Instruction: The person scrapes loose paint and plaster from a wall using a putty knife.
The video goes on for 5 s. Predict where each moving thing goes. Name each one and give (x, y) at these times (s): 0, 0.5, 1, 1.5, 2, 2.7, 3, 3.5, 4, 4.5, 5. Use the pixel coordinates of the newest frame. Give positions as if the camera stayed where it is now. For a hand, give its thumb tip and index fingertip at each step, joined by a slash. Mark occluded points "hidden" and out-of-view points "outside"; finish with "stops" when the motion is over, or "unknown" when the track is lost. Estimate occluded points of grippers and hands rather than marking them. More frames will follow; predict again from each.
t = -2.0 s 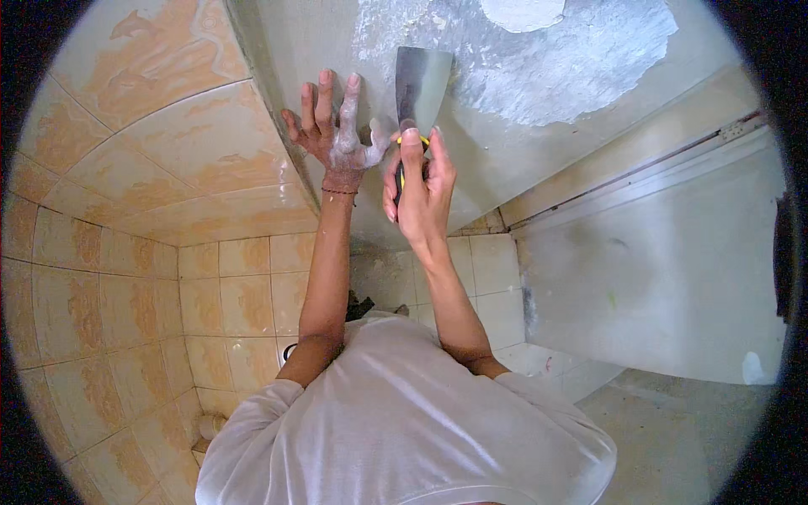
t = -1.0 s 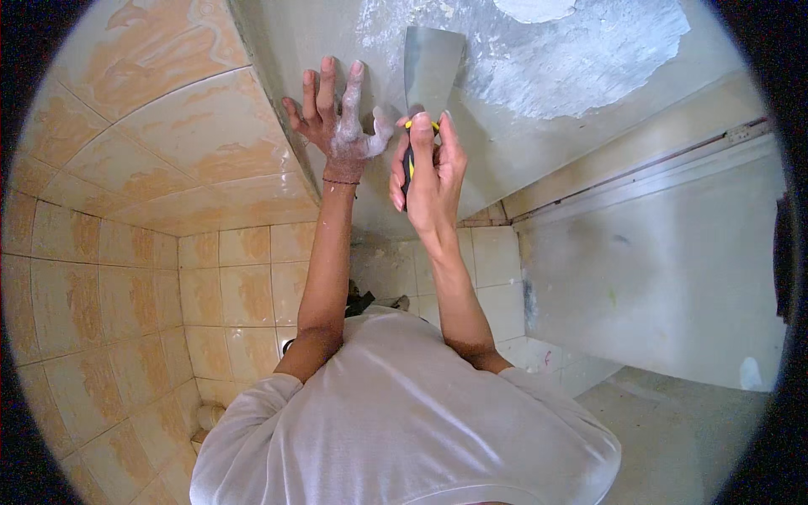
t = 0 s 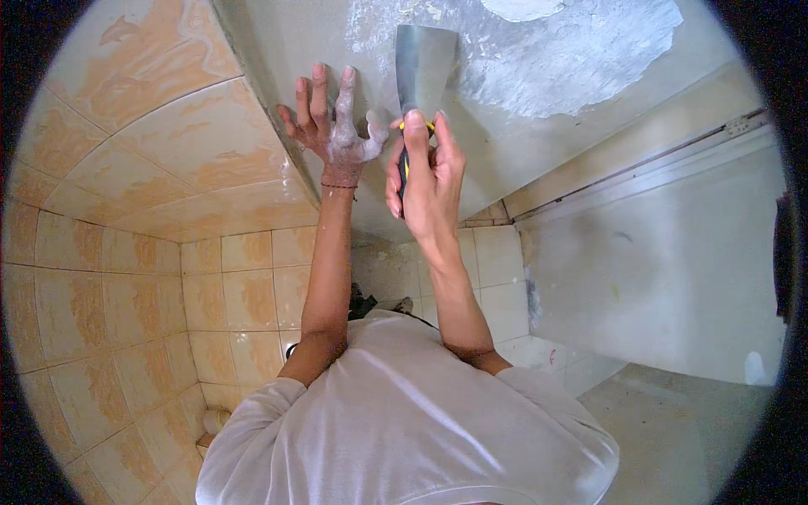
putty knife with yellow and black handle: (415, 106) (416, 107) (419, 111) (425, 101) (432, 86) (429, 97) (435, 90) (435, 95) (439, 76) (441, 81) (432, 72)
right hand: (414, 114)/(393, 131) (414, 111)/(392, 130) (418, 109)/(398, 127) (425, 105)/(401, 121) (429, 96)/(408, 117) (426, 99)/(404, 117) (431, 92)/(408, 111) (431, 93)/(411, 119) (441, 80)/(412, 101) (440, 82)/(413, 108) (428, 78)/(401, 101)

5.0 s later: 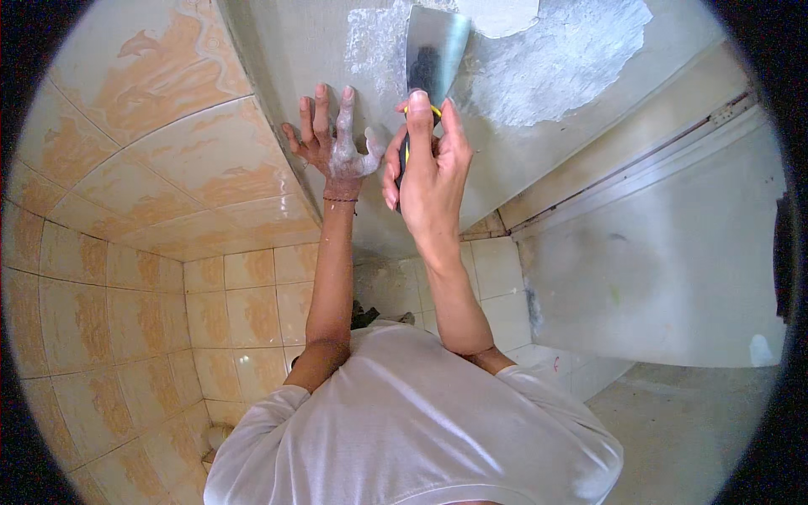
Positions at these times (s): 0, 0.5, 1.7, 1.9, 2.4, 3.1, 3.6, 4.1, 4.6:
putty knife with yellow and black handle: (423, 91) (427, 87) (429, 102) (428, 97) (421, 98) (420, 99) (418, 92) (424, 74) (421, 99)
right hand: (420, 96)/(397, 118) (427, 89)/(402, 111) (427, 109)/(411, 131) (423, 101)/(410, 127) (419, 104)/(396, 125) (418, 106)/(394, 125) (418, 99)/(393, 119) (422, 84)/(397, 111) (417, 102)/(395, 121)

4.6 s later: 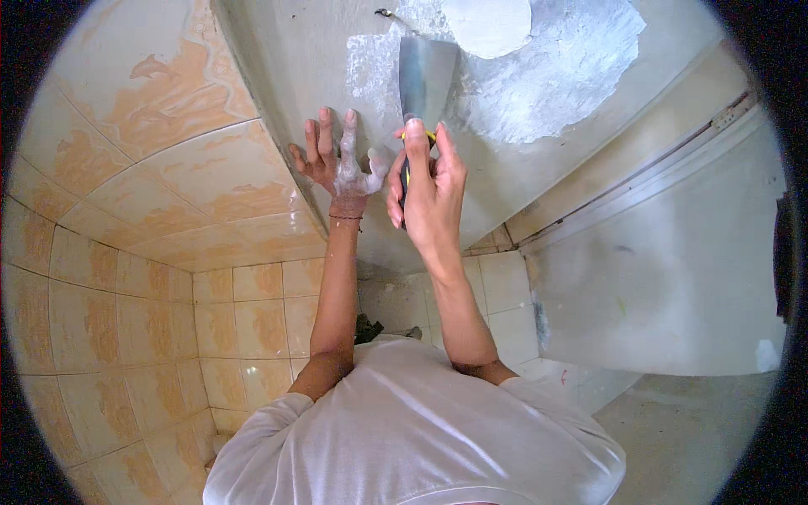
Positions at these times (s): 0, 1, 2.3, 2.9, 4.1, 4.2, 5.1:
putty knife with yellow and black handle: (418, 117) (446, 135) (420, 131) (423, 132) (424, 137) (421, 132) (421, 131)
right hand: (413, 121)/(394, 139) (450, 157)/(458, 129) (418, 157)/(424, 121) (422, 158)/(429, 119) (425, 161)/(430, 120) (420, 159)/(424, 120) (418, 157)/(428, 116)

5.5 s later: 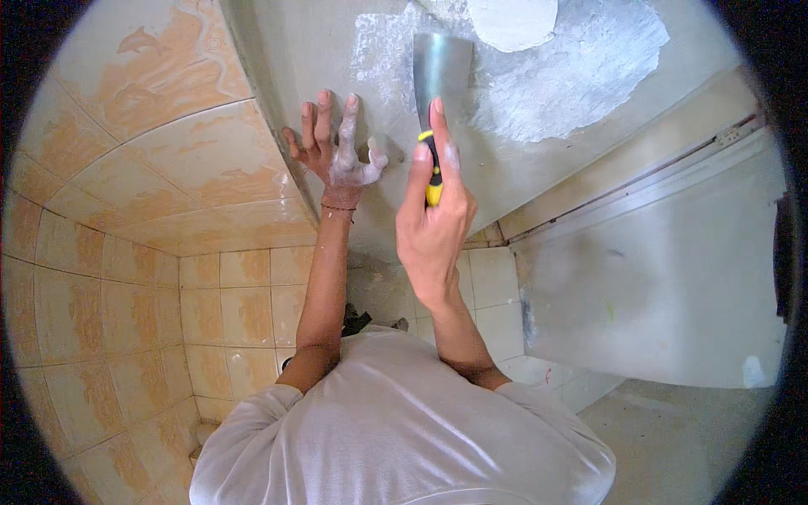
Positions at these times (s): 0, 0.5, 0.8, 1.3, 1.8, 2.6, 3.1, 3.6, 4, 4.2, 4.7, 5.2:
putty knife with yellow and black handle: (429, 121) (429, 109) (426, 116) (433, 116) (427, 123) (424, 97) (431, 119) (429, 118) (428, 131) (422, 121) (428, 117) (439, 119)
right hand: (424, 150)/(438, 106) (425, 140)/(439, 97) (421, 147)/(435, 104) (427, 140)/(442, 95) (422, 150)/(432, 111) (419, 133)/(430, 91) (423, 150)/(440, 107) (426, 147)/(437, 104) (422, 156)/(435, 113) (412, 155)/(424, 112) (420, 146)/(438, 100) (434, 144)/(444, 102)

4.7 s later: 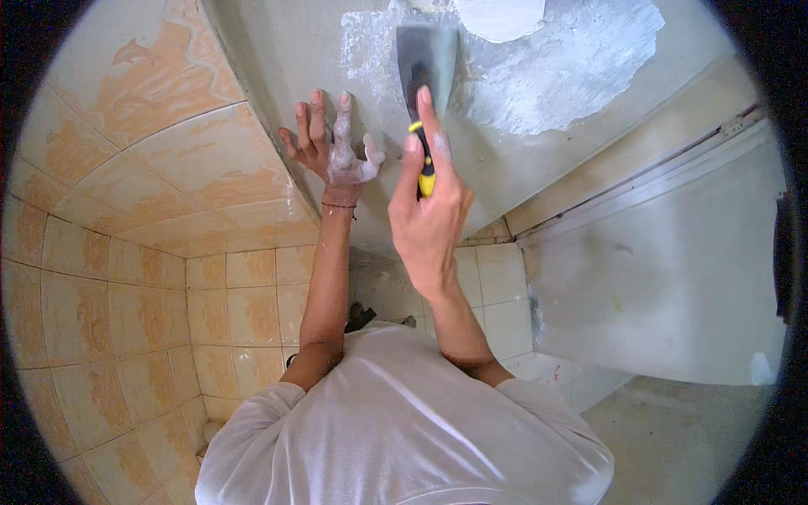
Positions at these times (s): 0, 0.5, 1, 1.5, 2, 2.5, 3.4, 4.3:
putty knife with yellow and black handle: (419, 112) (430, 113) (434, 92) (428, 93) (429, 101) (425, 108) (438, 110) (443, 108)
right hand: (413, 142)/(429, 94) (426, 139)/(435, 96) (432, 122)/(445, 76) (425, 126)/(441, 78) (427, 127)/(439, 83) (421, 135)/(430, 95) (437, 138)/(447, 95) (443, 135)/(452, 93)

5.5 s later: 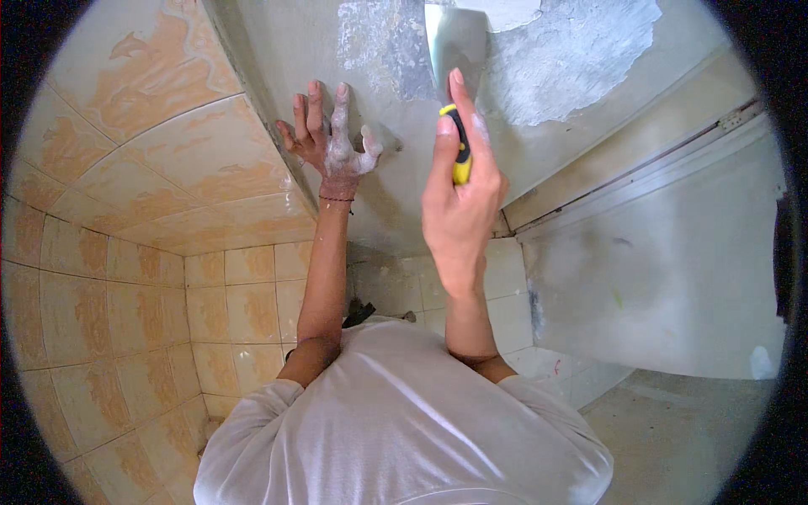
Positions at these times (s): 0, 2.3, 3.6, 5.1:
left hand: (370, 126)/(343, 86) (372, 51)/outside (355, 48)/outside (355, 60)/(324, 0)
right hand: (447, 121)/(453, 84) (443, 124)/(452, 81) (443, 115)/(453, 73) (432, 124)/(434, 75)

